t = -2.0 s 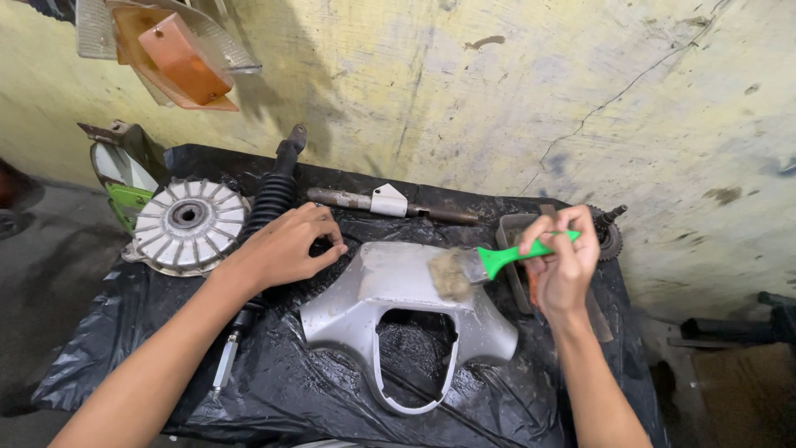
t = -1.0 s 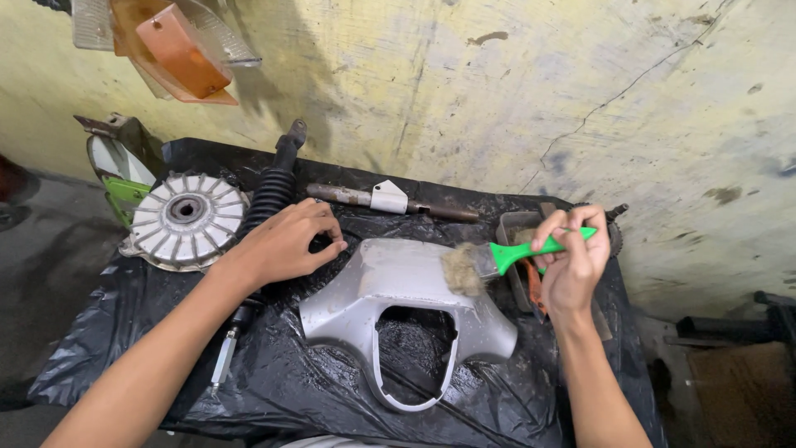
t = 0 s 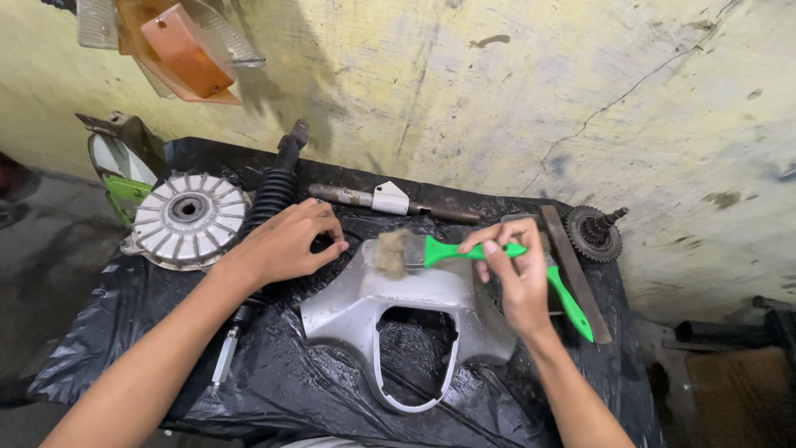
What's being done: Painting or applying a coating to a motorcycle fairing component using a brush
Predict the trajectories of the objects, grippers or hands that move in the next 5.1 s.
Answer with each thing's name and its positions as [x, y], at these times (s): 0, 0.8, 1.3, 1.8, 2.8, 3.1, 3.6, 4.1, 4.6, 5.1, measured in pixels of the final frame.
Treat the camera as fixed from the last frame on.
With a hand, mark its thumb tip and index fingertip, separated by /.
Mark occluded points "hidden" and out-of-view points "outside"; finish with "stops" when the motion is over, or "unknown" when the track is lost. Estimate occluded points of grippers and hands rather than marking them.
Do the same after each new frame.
green-handled paintbrush: [445, 251] [464, 253] [545, 263] [464, 253] [539, 268] [465, 250] [524, 254] [419, 258] [442, 239] [445, 232]
right hand: [489, 243]/[504, 242] [511, 237]/[527, 230] [594, 225]/[606, 220] [514, 235]/[525, 227] [586, 233]/[603, 228] [518, 233]/[524, 226] [570, 225]/[589, 219] [464, 262]/[468, 255] [481, 245]/[485, 241] [478, 234]/[482, 231]

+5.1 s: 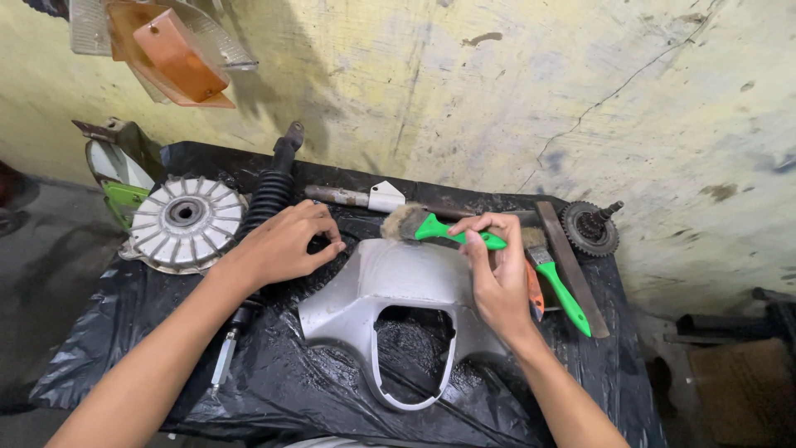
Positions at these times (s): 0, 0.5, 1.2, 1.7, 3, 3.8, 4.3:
green-handled paintbrush: [439, 230] [431, 266] [465, 274] [441, 250] [502, 245] [507, 256] [464, 251]
right hand: [472, 232]/[476, 229] [484, 245]/[486, 231] [513, 240]/[517, 222] [490, 238]/[493, 225] [548, 223]/[555, 213] [548, 224]/[554, 212] [510, 231]/[513, 220]

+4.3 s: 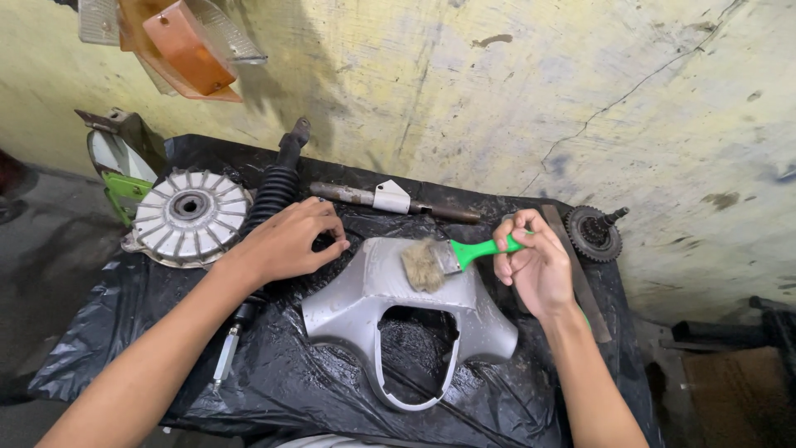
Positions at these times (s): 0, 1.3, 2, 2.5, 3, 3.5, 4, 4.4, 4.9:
green-handled paintbrush: [469, 253] [478, 256] [483, 258] [482, 262] [496, 254] [482, 248] [446, 237] [444, 243] [436, 250]
left hand: [346, 244]/[334, 247] [349, 244]/[339, 247] [349, 243]/[336, 247] [348, 241]/[338, 246] [359, 229]/[345, 234] [350, 234]/[326, 245] [346, 239]/[318, 256] stops
right hand: [517, 234]/[519, 223] [525, 232]/[528, 221] [532, 232]/[535, 221] [530, 232]/[533, 222] [549, 227]/[555, 218] [532, 225]/[539, 218] [495, 221]/[497, 215] [494, 232]/[495, 226] [488, 239]/[490, 230]

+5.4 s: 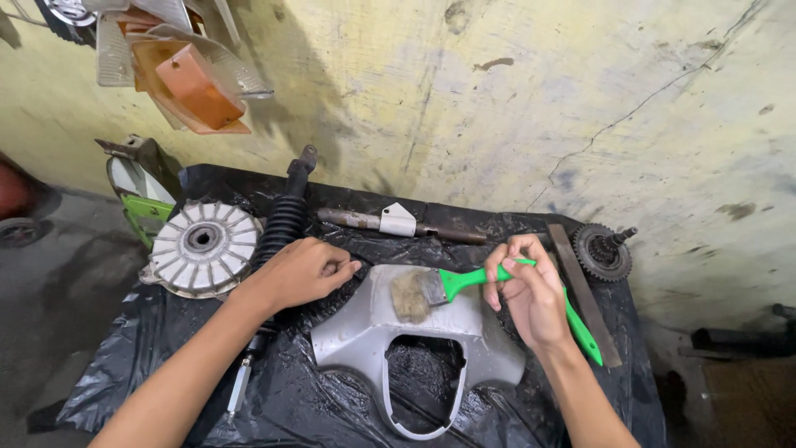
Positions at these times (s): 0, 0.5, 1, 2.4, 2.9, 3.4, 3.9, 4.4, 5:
green-handled paintbrush: [459, 281] [449, 265] [442, 274] [425, 266] [450, 287] [458, 275] [498, 301] [472, 281] [484, 271]
right hand: [508, 260]/[513, 253] [496, 259]/[497, 252] [491, 266]/[490, 258] [469, 252]/[472, 243] [494, 247]/[496, 237] [507, 257]/[508, 242] [536, 255]/[537, 238] [520, 258]/[520, 244] [533, 251]/[535, 240]

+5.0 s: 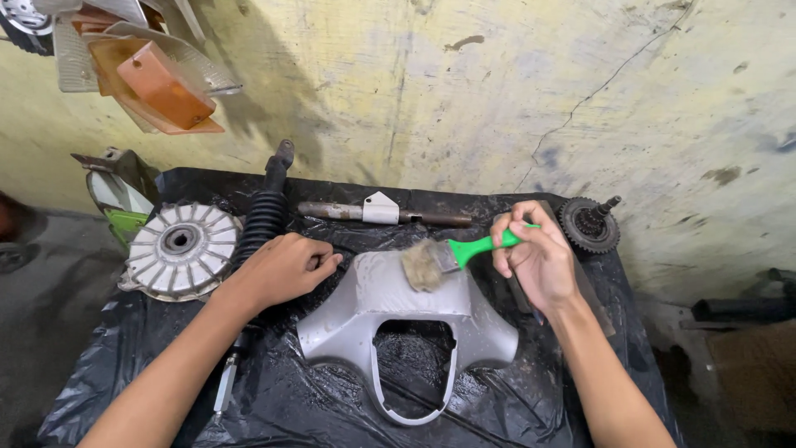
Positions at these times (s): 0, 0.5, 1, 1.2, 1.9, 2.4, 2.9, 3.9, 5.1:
green-handled paintbrush: [468, 250] [477, 277] [479, 252] [495, 285] [504, 325] [501, 308] [511, 328] [503, 300] [504, 300]
right hand: [515, 225]/[516, 214] [514, 233]/[513, 218] [523, 222]/[524, 212] [524, 232]/[524, 217] [506, 267]/[498, 255] [511, 250]/[509, 237] [496, 275]/[490, 263] [514, 244]/[514, 232] [511, 244]/[512, 232]

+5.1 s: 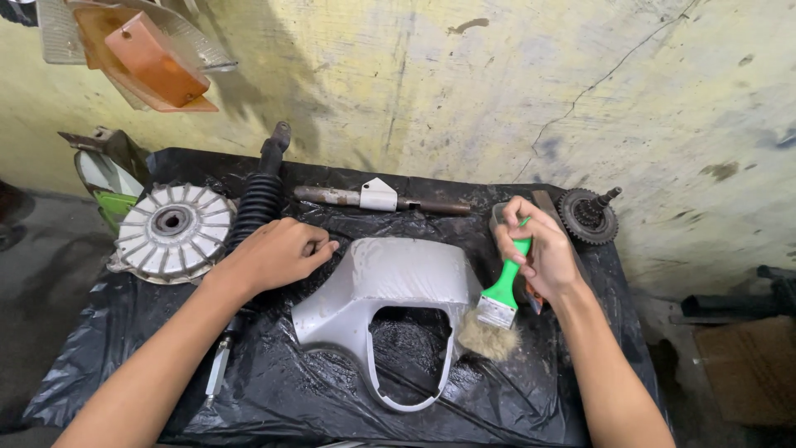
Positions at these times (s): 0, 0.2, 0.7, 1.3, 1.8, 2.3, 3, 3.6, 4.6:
green-handled paintbrush: [502, 289] [510, 309] [511, 305] [506, 290] [513, 285] [504, 255] [474, 235] [452, 246] [473, 263]
left hand: [330, 249]/[303, 262] [329, 248]/[303, 262] [330, 246]/[305, 261] [330, 249]/[304, 264] [336, 249]/[327, 248] stops
right hand: [512, 232]/[513, 220] [496, 253]/[494, 240] [499, 245]/[497, 234] [513, 232]/[514, 220] [516, 228]/[517, 217] [538, 211]/[544, 201] [519, 209]/[522, 201] [500, 222]/[500, 214] [508, 222]/[515, 215]

